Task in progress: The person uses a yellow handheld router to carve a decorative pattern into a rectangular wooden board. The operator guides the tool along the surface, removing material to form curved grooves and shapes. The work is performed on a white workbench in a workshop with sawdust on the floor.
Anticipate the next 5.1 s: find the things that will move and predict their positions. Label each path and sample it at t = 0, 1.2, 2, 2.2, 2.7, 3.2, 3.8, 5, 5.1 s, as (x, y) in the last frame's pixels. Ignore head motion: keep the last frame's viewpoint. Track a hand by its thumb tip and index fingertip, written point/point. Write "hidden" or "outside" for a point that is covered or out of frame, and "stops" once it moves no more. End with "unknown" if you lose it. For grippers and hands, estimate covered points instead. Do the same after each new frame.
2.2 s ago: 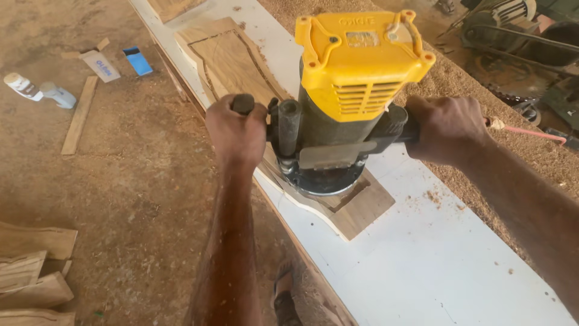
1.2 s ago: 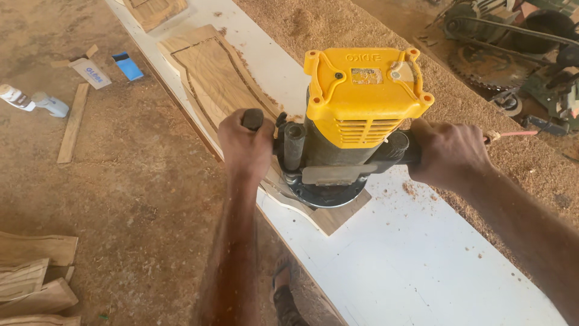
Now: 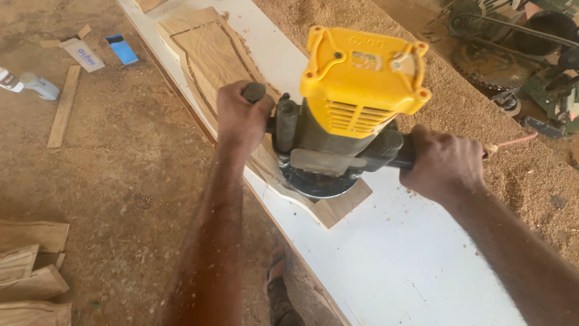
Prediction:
yellow and black handheld router: (342, 118) (352, 134) (349, 126) (352, 129) (331, 110) (309, 94) (322, 105) (291, 88) (291, 87)
left hand: (265, 99)/(262, 105) (266, 117)/(265, 118) (260, 110)/(259, 113) (263, 112)/(262, 112) (252, 106)/(253, 103) (228, 99)/(227, 100) (237, 104)/(235, 106) (217, 98)/(209, 99) (216, 98)/(207, 98)
right hand: (416, 149)/(417, 147) (422, 156)/(417, 151) (416, 150)/(418, 155) (420, 149)/(419, 149) (402, 143)/(405, 141) (379, 116)/(380, 108) (389, 125)/(389, 112) (366, 107)/(367, 96) (367, 107)/(366, 95)

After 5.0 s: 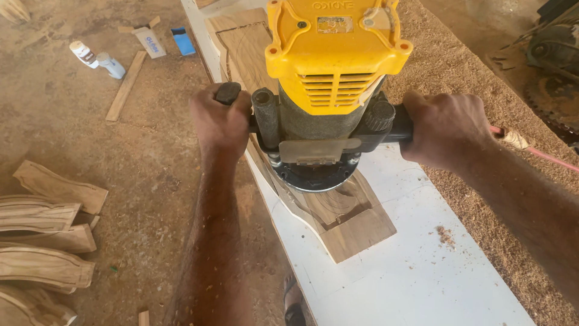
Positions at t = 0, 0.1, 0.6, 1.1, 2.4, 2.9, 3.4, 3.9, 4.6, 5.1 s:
yellow and black handheld router: (326, 100) (325, 99) (324, 98) (330, 105) (327, 104) (325, 102) (321, 100) (315, 96) (314, 103) (332, 111)
left hand: (244, 99)/(237, 99) (243, 99)/(235, 98) (241, 97)/(230, 97) (243, 105)/(241, 106) (242, 104)/(239, 103) (239, 103)/(236, 118) (237, 102)/(234, 109) (231, 102)/(229, 111) (234, 94)/(230, 98) (189, 81)/(185, 84)
right hand: (411, 134)/(414, 122) (411, 134)/(413, 121) (409, 131)/(412, 117) (419, 136)/(420, 124) (415, 134)/(415, 122) (408, 125)/(409, 114) (401, 122)/(405, 113) (397, 119)/(399, 108) (392, 126)/(391, 111) unknown

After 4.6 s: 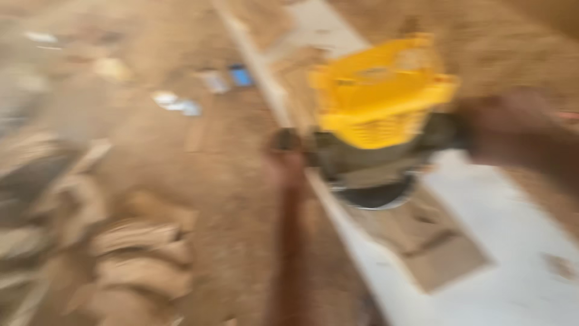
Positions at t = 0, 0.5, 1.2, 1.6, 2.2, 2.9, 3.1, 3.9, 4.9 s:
yellow and black handheld router: (378, 125) (399, 131) (430, 141) (426, 148) (455, 151) (482, 159) (477, 149) (438, 140) (465, 139)
left hand: (299, 128)/(295, 131) (262, 126)/(258, 128) (339, 141)/(334, 138) (339, 138)/(337, 146) (353, 137)/(348, 144) (371, 147)/(365, 147) (363, 140)/(356, 142) (348, 133)/(345, 132) (356, 131)/(352, 138)

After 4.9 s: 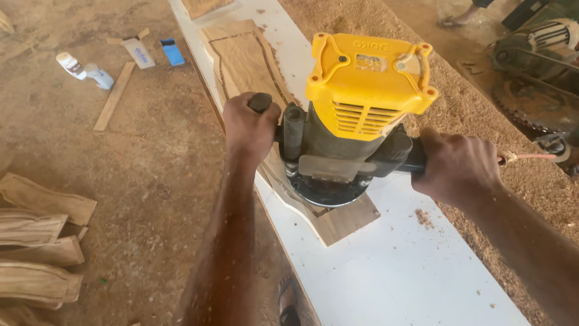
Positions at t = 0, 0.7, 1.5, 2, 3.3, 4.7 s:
yellow and black handheld router: (353, 123) (335, 93) (346, 93) (344, 87) (336, 75) (303, 75)
left hand: (272, 107)/(269, 114) (253, 90)/(252, 96) (253, 98)/(252, 109) (249, 95)/(250, 105) (247, 79)/(248, 86) (223, 80)/(222, 84)
right hand: (420, 159)/(429, 152) (404, 137)/(407, 125) (407, 125)/(409, 112) (404, 114)/(404, 103) (397, 108)/(398, 98) (368, 100)/(372, 91)

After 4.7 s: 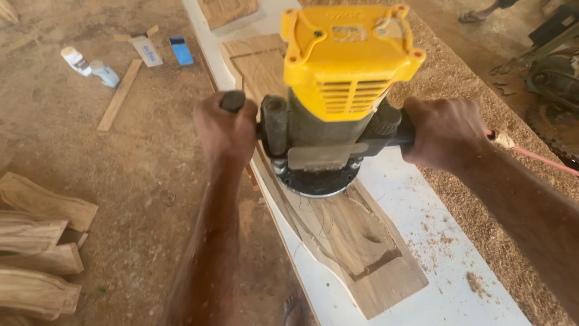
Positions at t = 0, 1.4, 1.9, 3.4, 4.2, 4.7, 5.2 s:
yellow and black handheld router: (338, 105) (363, 140) (341, 111) (359, 127) (377, 141) (380, 150) (378, 152)
left hand: (247, 108)/(246, 112) (281, 114)/(278, 120) (249, 114)/(248, 124) (277, 102)/(276, 112) (294, 107)/(292, 118) (301, 109)/(299, 117) (302, 111)/(298, 119)
right hand: (408, 134)/(415, 125) (439, 181)/(449, 177) (411, 133)/(415, 127) (436, 178)/(445, 174) (447, 214)/(462, 210) (451, 235)/(466, 227) (451, 233)/(465, 226)

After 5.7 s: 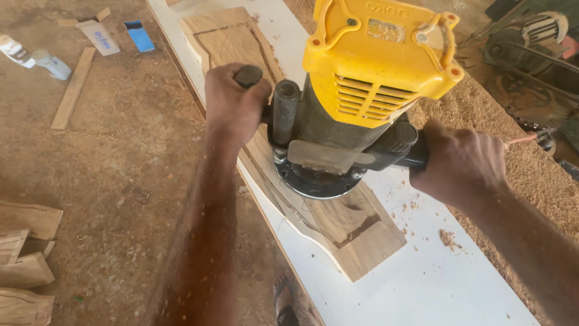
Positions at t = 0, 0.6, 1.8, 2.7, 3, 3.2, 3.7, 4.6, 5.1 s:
yellow and black handheld router: (358, 105) (361, 104) (367, 108) (370, 116) (394, 124) (378, 108) (367, 102) (359, 137) (348, 110)
left hand: (264, 83)/(262, 95) (261, 89)/(259, 97) (266, 97)/(263, 99) (272, 103)/(270, 108) (286, 107)/(283, 117) (277, 97)/(276, 105) (272, 90)/(267, 103) (267, 115)/(265, 118) (258, 102)/(257, 107)
right hand: (420, 150)/(432, 150) (423, 146)/(433, 144) (425, 149)/(436, 147) (431, 154)/(439, 151) (446, 160)/(452, 156) (435, 149)/(442, 150) (426, 144)/(435, 142) (427, 166)/(434, 159) (417, 148)/(425, 142)

